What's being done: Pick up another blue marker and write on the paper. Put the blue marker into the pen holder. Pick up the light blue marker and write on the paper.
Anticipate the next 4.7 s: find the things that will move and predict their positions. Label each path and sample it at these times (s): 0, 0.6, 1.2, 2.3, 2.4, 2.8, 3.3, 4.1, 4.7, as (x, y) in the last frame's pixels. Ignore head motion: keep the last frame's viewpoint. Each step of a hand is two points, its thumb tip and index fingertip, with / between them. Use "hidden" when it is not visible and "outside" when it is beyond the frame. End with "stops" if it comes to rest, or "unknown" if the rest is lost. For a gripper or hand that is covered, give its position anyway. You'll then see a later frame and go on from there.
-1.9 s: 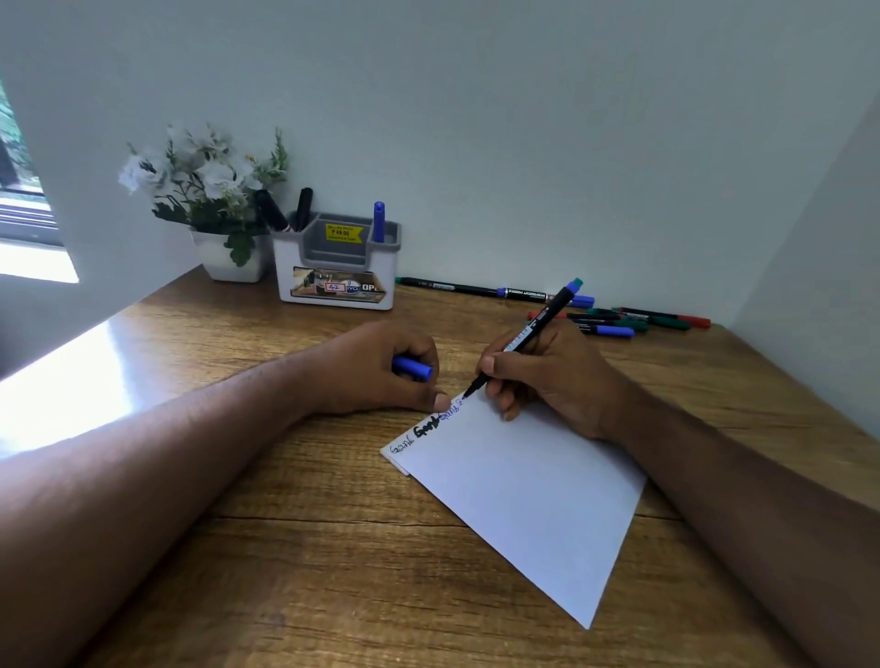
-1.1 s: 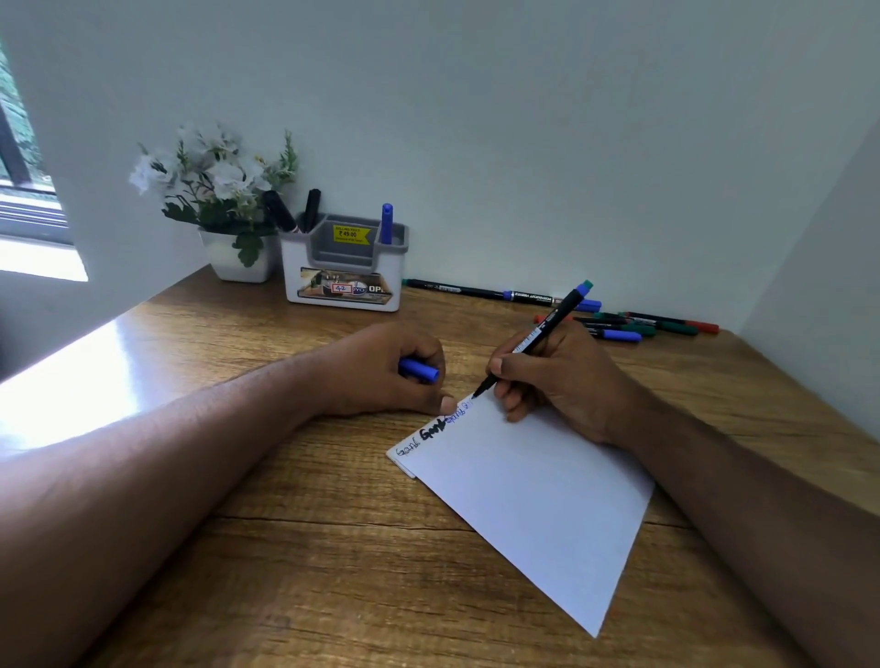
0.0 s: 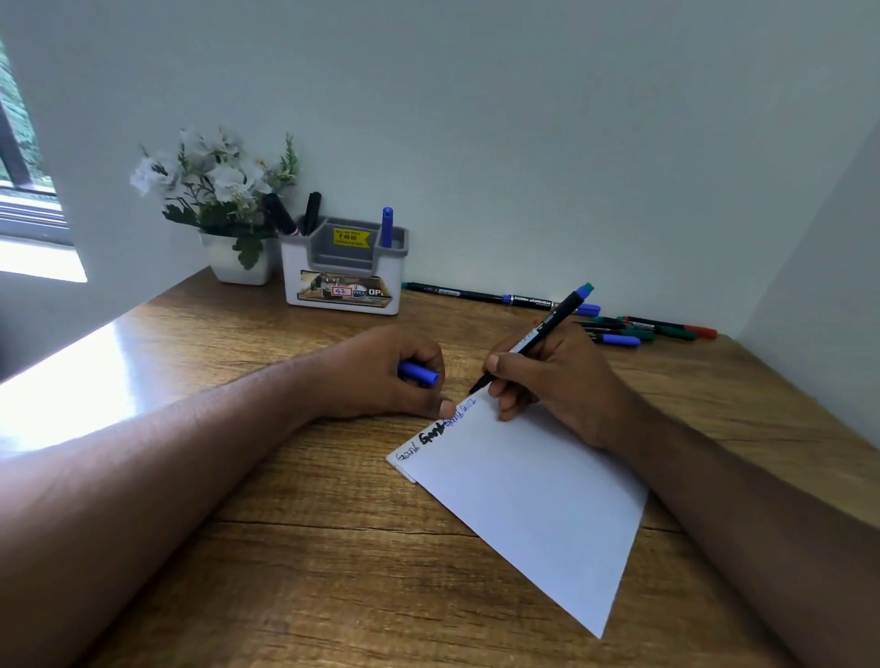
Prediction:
blue marker with black barrel: (533, 337) (526, 335) (521, 337) (493, 247) (478, 235) (420, 206) (386, 225) stops
blue marker with teal end: (608, 337) (608, 337) (608, 337) (608, 337) (608, 337) (608, 337) (608, 337) (553, 291) (528, 332)
blue marker cap: (418, 373) (419, 373) (403, 342) (505, 303) (490, 293) (439, 254) (385, 213) stops
blue marker cap: (622, 340) (622, 340) (622, 340) hidden hidden hidden hidden (506, 327) (463, 338)
left hand: (459, 411)/(441, 395) (460, 407)/(444, 394) (444, 357)/(459, 346) (385, 293)/(384, 281) (385, 300)/(385, 283) (378, 307)/(379, 278) (384, 311)/(387, 281) (462, 316)/(456, 296) (488, 341)/(471, 355)
right hand: (489, 360)/(489, 375) (485, 357)/(488, 375) (464, 362)/(466, 337) (481, 260)/(488, 280) (475, 245)/(478, 249) (461, 172)/(449, 178) (467, 247)/(447, 246) (553, 267)/(571, 268) (493, 307)/(475, 348)

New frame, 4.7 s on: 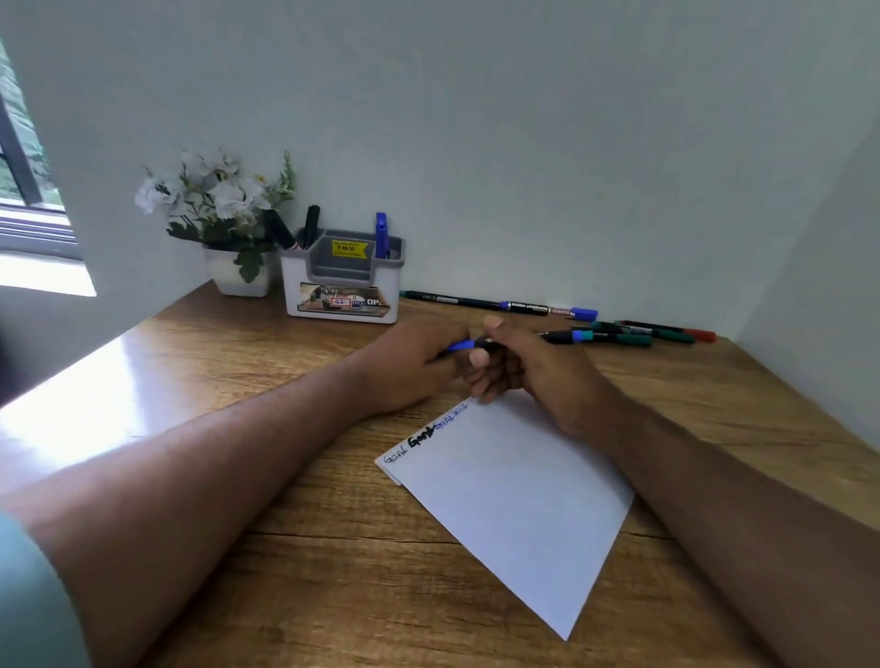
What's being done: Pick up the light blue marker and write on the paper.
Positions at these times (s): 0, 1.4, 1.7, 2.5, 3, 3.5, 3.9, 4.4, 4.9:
blue marker with teal end: (520, 342) (521, 331) (515, 334) (519, 330) (521, 330) (522, 330) (526, 329) (526, 329) (544, 310)
blue marker cap: (458, 347) (422, 366) (422, 364) (423, 364) (423, 363) (422, 365) (423, 364) (422, 364) hidden
left hand: (481, 351)/(465, 364) (448, 393)/(477, 381) (449, 393)/(477, 381) (448, 395)/(475, 379) (448, 395)/(473, 379) (448, 393)/(474, 380) (448, 395)/(475, 379) (448, 394)/(476, 380) (455, 327)/(462, 333)
right hand: (486, 317)/(468, 358) (478, 352)/(479, 378) (474, 356)/(476, 385) (479, 353)/(480, 378) (479, 353)/(482, 375) (484, 350)/(485, 373) (488, 348)/(488, 374) (487, 345)/(486, 371) (503, 319)/(503, 310)

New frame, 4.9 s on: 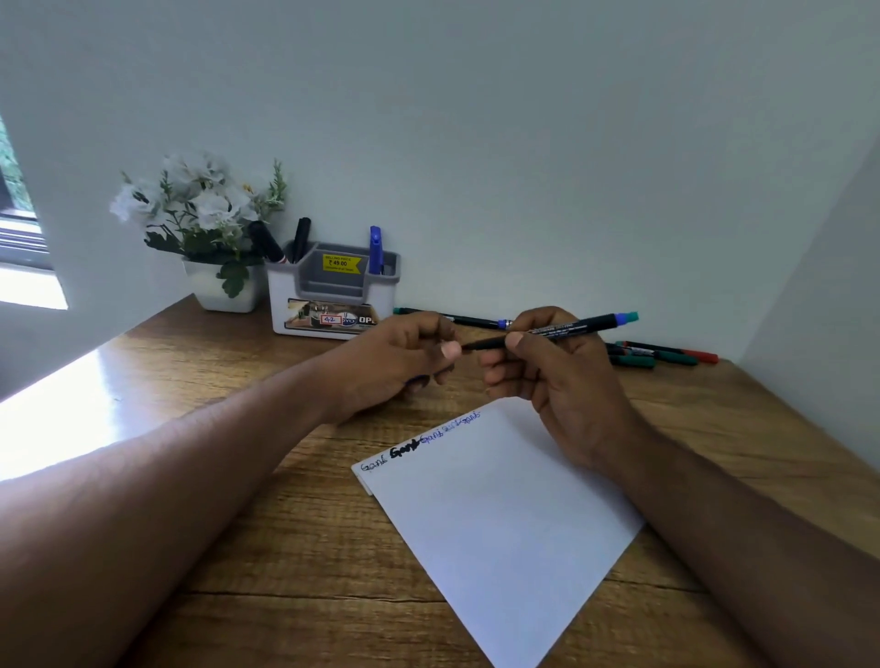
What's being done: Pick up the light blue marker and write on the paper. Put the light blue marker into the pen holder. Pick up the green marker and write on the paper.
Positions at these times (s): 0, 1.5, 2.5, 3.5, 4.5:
blue marker with teal end: (550, 332) (525, 305) (395, 248) stops
green marker: (623, 359) (623, 359) hidden hidden (528, 295)
blue marker cap: hidden (495, 370) (399, 235) stops
green marker cap: (637, 361) (637, 361) hidden hidden (404, 336)
left hand: (454, 348)/(461, 355) (414, 312)/(421, 302) (382, 317)/(391, 309) (432, 343)/(438, 343) (466, 331)/(408, 369)
right hand: (505, 340)/(507, 332) (483, 335)/(490, 327) (448, 228)/(372, 199) (576, 355)/(570, 356) (526, 267)/(508, 294)

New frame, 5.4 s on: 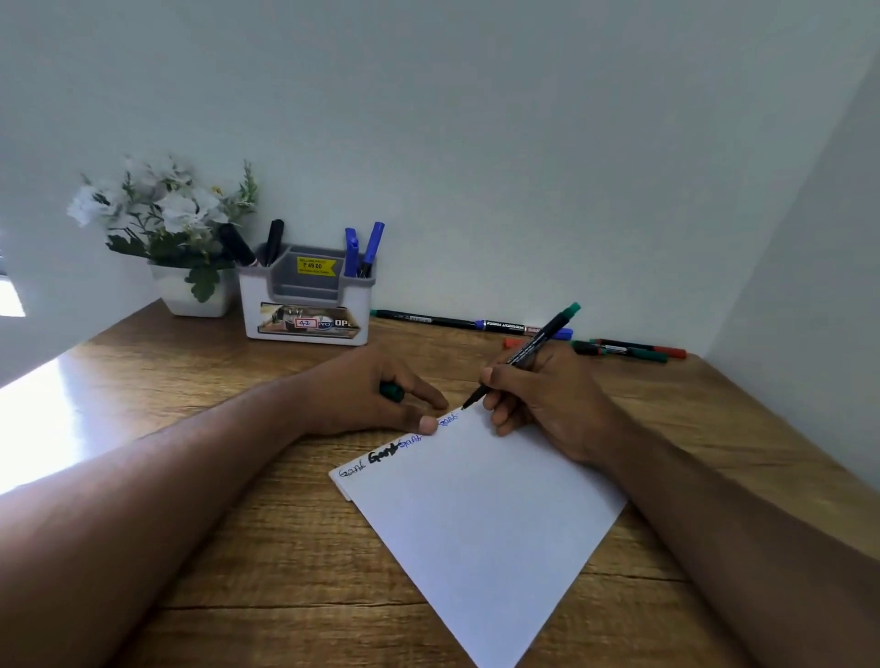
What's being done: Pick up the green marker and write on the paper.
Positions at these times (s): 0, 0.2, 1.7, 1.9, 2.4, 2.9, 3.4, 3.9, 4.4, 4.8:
green marker: (524, 354) (522, 355) (528, 352) (531, 351) (526, 356) (533, 351) (550, 341) (490, 364) (471, 371) (424, 351)
green marker cap: (392, 391) (392, 391) (392, 391) (393, 391) (393, 391) (391, 392) (391, 392) (393, 385) (390, 378) (380, 363)
left hand: (438, 424)/(450, 402) (438, 421)/(452, 400) (440, 423)/(453, 402) (439, 422)/(453, 401) (439, 424)/(453, 402) (440, 423)/(453, 401) (438, 423)/(452, 402) (438, 421)/(448, 336) (429, 397)/(448, 330) (409, 390)/(428, 317)
right hand: (482, 375)/(482, 387) (480, 376)/(480, 389) (487, 374)/(489, 387) (492, 374)/(492, 387) (487, 378)/(486, 393) (492, 371)/(493, 386) (503, 351)/(500, 368) (455, 372)/(461, 364) (437, 384)/(434, 369) (389, 369)/(389, 352)

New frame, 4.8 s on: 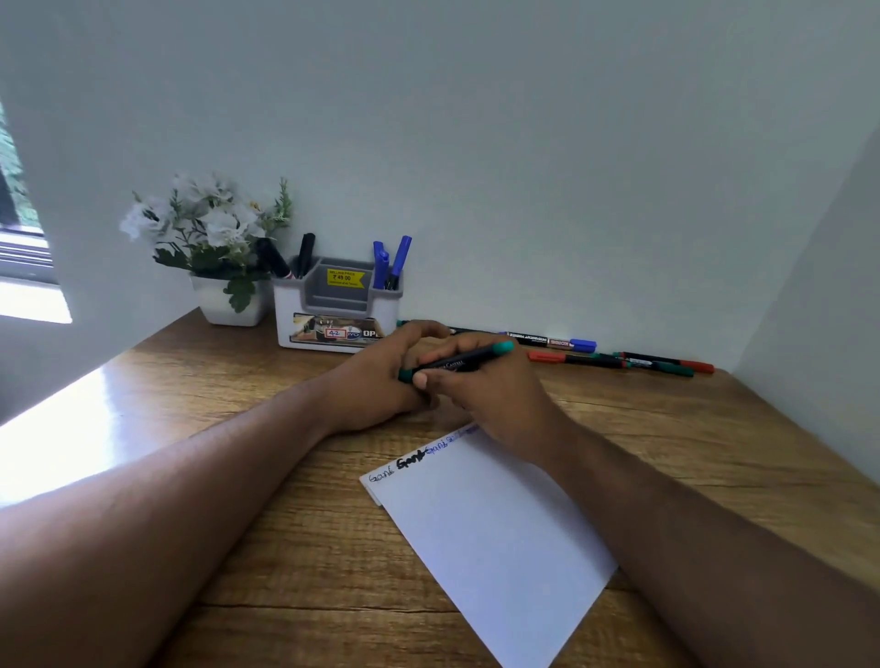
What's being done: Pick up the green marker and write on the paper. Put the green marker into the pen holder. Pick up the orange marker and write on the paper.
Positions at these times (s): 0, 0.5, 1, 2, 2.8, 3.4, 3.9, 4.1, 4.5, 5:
green marker: (451, 362) (496, 298) (404, 196) (369, 277) stops
orange-red marker: (575, 358) (575, 358) (575, 358) hidden (438, 353) (443, 334) (447, 342) (504, 311) (581, 334) (568, 359)
green marker cap: (408, 373) (443, 295) (448, 160) (380, 260) stops
orange-red marker cap: (546, 357) hidden hidden hidden (405, 331) (404, 322) (402, 335) (412, 338) (453, 387) (450, 411)
left hand: (436, 400)/(454, 329) (388, 346)/(391, 317) (305, 321)/(317, 294) (415, 355)/(432, 329) (429, 347)/(423, 327) (404, 316)/(404, 315) (407, 330)/(410, 328) (414, 340)/(405, 328) (487, 407)/(460, 398) (488, 440)/(436, 423)
right hand: (418, 379)/(418, 363) (463, 303)/(456, 287) (390, 217)/(473, 121) (527, 342)/(517, 325) (420, 329)/(416, 319) (435, 331)/(423, 325) (427, 340)/(458, 359) (501, 324)/(479, 285) (554, 328)/(535, 341) (521, 375)/(527, 383)

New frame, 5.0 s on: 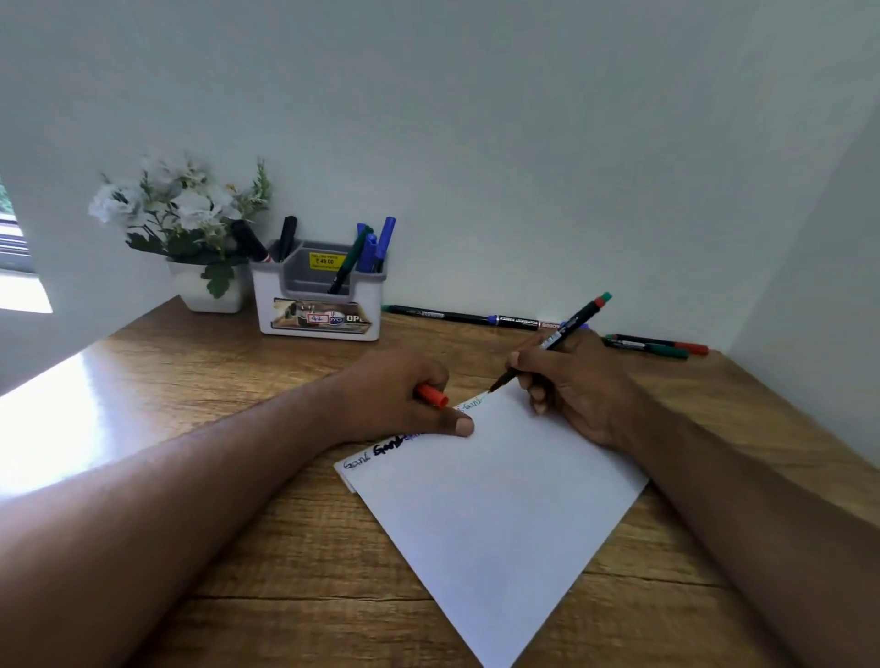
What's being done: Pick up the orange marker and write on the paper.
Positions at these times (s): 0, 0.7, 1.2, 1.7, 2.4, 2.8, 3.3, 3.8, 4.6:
orange-red marker: (553, 340) (547, 344) (547, 345) (551, 344) (557, 340) (556, 341) (560, 339) (564, 338) (535, 331)
left hand: (473, 425)/(420, 408) (471, 424)/(417, 406) (473, 424)/(417, 407) (470, 424)/(417, 406) (472, 423)/(415, 406) (472, 424)/(419, 409) (472, 423)/(416, 408) (472, 424)/(414, 406) (454, 347)/(443, 358)
right hand: (508, 358)/(513, 367) (507, 352)/(504, 372) (507, 356)/(506, 374) (511, 357)/(508, 373) (517, 353)/(515, 373) (519, 356)/(516, 372) (520, 348)/(516, 370) (522, 341)/(516, 365) (496, 332)/(497, 333)

